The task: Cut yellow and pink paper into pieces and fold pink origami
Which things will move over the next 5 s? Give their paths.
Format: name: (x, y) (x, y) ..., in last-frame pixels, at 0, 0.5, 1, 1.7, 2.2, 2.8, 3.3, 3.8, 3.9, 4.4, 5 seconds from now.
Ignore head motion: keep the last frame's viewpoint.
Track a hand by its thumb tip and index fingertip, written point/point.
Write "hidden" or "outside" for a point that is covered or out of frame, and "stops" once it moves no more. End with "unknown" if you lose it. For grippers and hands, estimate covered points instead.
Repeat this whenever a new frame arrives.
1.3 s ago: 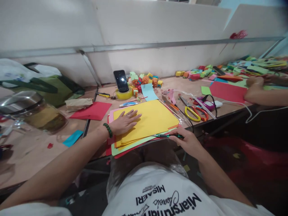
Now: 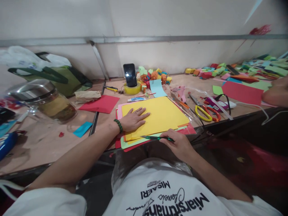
green craft knife: (158, 138) (147, 141) (183, 103) stops
yellow paper sheet: (143, 126) (143, 126) (143, 126) (148, 123) (150, 124) (145, 118) (144, 118) (146, 112) (148, 115) (150, 119) (153, 117)
right hand: (159, 138)/(158, 139) (154, 143)/(153, 143) (186, 107)/(183, 106) (164, 126)/(161, 119) (166, 123)/(164, 124) (154, 115)/(155, 112) (153, 117)/(163, 112) unknown

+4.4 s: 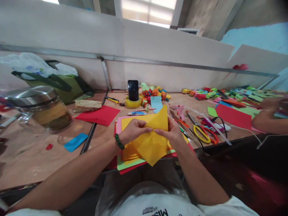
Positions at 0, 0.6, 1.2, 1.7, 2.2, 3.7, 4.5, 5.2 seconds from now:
yellow paper sheet: (152, 136) (155, 136) (156, 139) (157, 145) (156, 148) (158, 144) (157, 146) (158, 148)
left hand: (155, 130)/(143, 132) (158, 132)/(142, 134) (157, 136)/(147, 138) (157, 139)/(150, 142) (156, 141)/(146, 143) (157, 139)/(148, 142) (156, 140)/(150, 143) (156, 141)/(147, 144)
right hand: (155, 129)/(158, 119) (159, 129)/(165, 119) (164, 126)/(169, 115) (173, 128)/(182, 114) (176, 127)/(184, 114) (183, 125)/(191, 113) (188, 125)/(195, 114) (187, 126)/(196, 118)

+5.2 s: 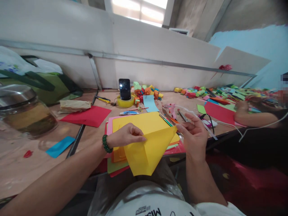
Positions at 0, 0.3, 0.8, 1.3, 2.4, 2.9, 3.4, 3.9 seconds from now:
yellow paper sheet: (148, 148) (147, 150) (145, 147) (142, 139) (140, 129) (147, 141) (149, 145) (142, 156)
left hand: (147, 141)/(139, 144) (147, 141)/(135, 144) (145, 135)/(139, 139) (143, 130)/(136, 134) (136, 118)/(134, 119) (147, 136)/(138, 141) (149, 138)/(140, 142) (145, 142)/(139, 146)
right hand: (176, 124)/(185, 116) (175, 123)/(184, 116) (159, 126)/(163, 116) (151, 133)/(152, 124) (154, 142)/(155, 131) (162, 123)/(166, 113) (169, 119)/(172, 110) (162, 132)/(163, 116)

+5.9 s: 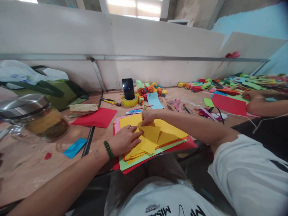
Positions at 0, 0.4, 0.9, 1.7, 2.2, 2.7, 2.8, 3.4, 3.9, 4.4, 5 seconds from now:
yellow paper sheet: (147, 137) (147, 135) (147, 135) (146, 135) (147, 137) (149, 129) stops
right hand: (141, 128)/(148, 125) (157, 121)/(164, 122) (139, 126)/(145, 125) (159, 133)/(157, 125) (158, 137)/(156, 139) (158, 136)/(158, 129) (159, 133)/(160, 130) (160, 132)/(159, 122) (162, 133)/(162, 122) stops

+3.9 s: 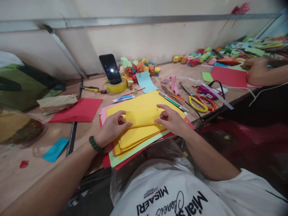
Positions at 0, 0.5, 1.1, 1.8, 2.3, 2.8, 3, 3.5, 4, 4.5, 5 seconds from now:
yellow paper sheet: (143, 118) (141, 117) (141, 117) (141, 118) (141, 118) (141, 117) (141, 117) (138, 120) (138, 122) (142, 118) (135, 120)
left hand: (132, 123)/(128, 115) (132, 122)/(125, 107) (132, 121)/(124, 105) (131, 123)/(126, 104) (132, 122)/(125, 105) (132, 123)/(127, 105) (131, 124)/(129, 107) (130, 129)/(134, 129) (128, 130)/(133, 132) (121, 134)/(128, 137) (119, 136)/(129, 134)
right hand: (156, 119)/(155, 107) (156, 120)/(155, 106) (156, 120)/(155, 108) (156, 120)/(154, 108) (156, 118)/(155, 108) (156, 119)/(155, 107) (156, 119)/(155, 107) (148, 124)/(143, 124) (148, 130)/(149, 131) (165, 124)/(162, 129) (151, 128)/(151, 130)

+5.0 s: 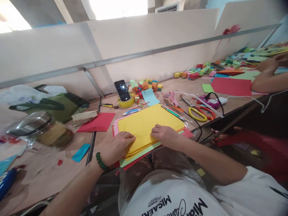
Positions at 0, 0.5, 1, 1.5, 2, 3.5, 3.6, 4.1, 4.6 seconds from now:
green craft knife: (173, 113) (173, 113) (171, 113) (173, 115) (174, 123) (181, 136) (180, 136) (180, 136) (178, 135)
yellow paper sheet: (140, 129) (145, 127) (145, 127) (145, 127) (146, 130) (146, 134) stops
left hand: (127, 142)/(135, 141) (132, 134)/(137, 134) (148, 134)/(143, 124) (149, 134)/(142, 127) (150, 132)/(141, 127) (153, 133)/(157, 126) stops
right hand: (155, 137)/(155, 139) (179, 118)/(177, 116) (179, 117)/(179, 117) (186, 119)/(180, 117) (183, 127)/(181, 126) (184, 137)/(181, 136) (184, 138)/(181, 136) (182, 136)/(180, 136) (181, 135)/(178, 136)

